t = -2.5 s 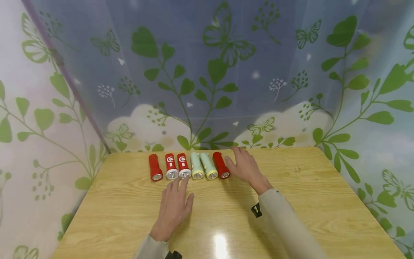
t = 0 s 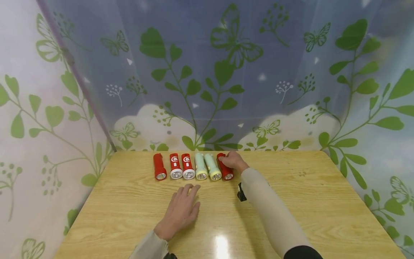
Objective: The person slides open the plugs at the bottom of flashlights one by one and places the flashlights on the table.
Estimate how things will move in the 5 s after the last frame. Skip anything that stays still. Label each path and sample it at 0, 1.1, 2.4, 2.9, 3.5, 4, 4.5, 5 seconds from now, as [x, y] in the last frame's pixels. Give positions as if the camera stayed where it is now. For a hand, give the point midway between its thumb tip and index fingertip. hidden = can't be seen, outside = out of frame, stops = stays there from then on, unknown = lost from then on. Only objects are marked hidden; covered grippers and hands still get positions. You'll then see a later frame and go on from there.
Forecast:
plain red flashlight: [225, 167] [227, 166] [227, 162] [223, 162] [218, 162] [216, 163] stops
left hand: [200, 190] [199, 186] [206, 169] [209, 165] [212, 160] stops
right hand: [222, 159] [224, 158] [225, 152] [220, 151] [215, 151] stops

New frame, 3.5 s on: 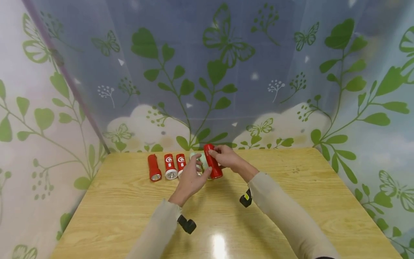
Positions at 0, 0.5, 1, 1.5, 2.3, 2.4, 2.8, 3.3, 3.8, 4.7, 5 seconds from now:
plain red flashlight: [213, 161] [211, 162] [210, 163] [210, 164] [210, 170] [211, 169] [215, 169] stops
right hand: [210, 150] [208, 152] [208, 151] [209, 152] [208, 159] [209, 159] [212, 157] stops

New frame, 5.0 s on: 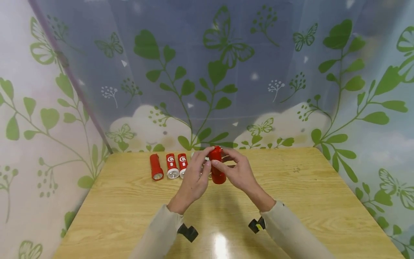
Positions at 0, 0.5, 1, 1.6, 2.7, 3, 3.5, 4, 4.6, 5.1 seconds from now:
plain red flashlight: [217, 165] [217, 166] [217, 167] [219, 162] [229, 154] [230, 155] [235, 155] [238, 158] [240, 162] [241, 163]
left hand: [213, 153] [213, 153] [212, 153] [207, 148] [228, 159] [229, 159] [234, 158] [237, 159] [239, 162] [239, 164]
right hand: [213, 156] [213, 156] [212, 157] [216, 151] [230, 143] [230, 144] [235, 146] [238, 149] [240, 154] [240, 156]

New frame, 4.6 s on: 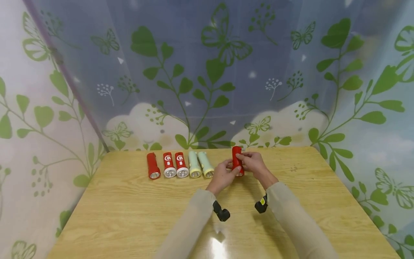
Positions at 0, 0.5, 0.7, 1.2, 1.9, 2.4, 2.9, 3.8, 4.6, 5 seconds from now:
plain red flashlight: [237, 161] [239, 162] [240, 163] [241, 162] [246, 163] [248, 164] stops
left hand: [236, 161] [236, 163] [237, 165] [241, 167] [245, 169] [247, 170] [248, 170] [248, 171] [229, 159] [214, 157]
right hand: [237, 153] [238, 154] [239, 155] [241, 156] [245, 157] [247, 157] [248, 157] [250, 158] [247, 143] [236, 142]

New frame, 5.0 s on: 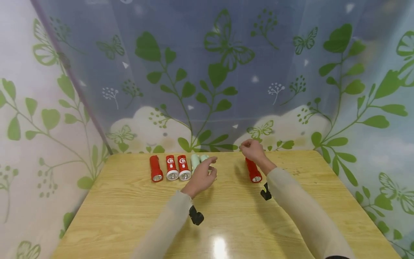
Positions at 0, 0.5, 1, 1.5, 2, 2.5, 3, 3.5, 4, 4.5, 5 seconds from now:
pale green flashlight with yellow rim: [205, 160] [205, 160] [205, 160] [205, 160] [205, 160] [207, 166] [208, 166] [211, 164] [215, 160] [212, 160] [211, 159]
left hand: [217, 160] [198, 160] [183, 162] [175, 169] [173, 174] [172, 177] [172, 178] [172, 177] [176, 173] [181, 167] [188, 161]
right hand: [239, 146] [227, 148] [219, 154] [213, 158] [210, 160] [210, 164] [209, 164] [211, 162] [213, 155] stops

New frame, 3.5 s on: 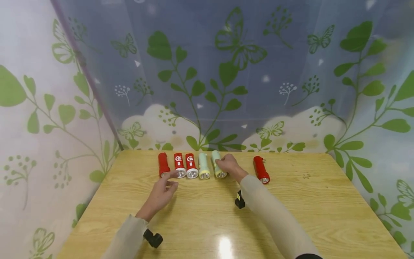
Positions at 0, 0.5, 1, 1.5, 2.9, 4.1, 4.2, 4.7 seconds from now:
left hand: [180, 174] [183, 170] [189, 165] [196, 160] [208, 152] [213, 153] [212, 153] [210, 151]
right hand: [219, 161] [221, 155] [220, 154] [219, 153] [216, 156] [215, 159] stops

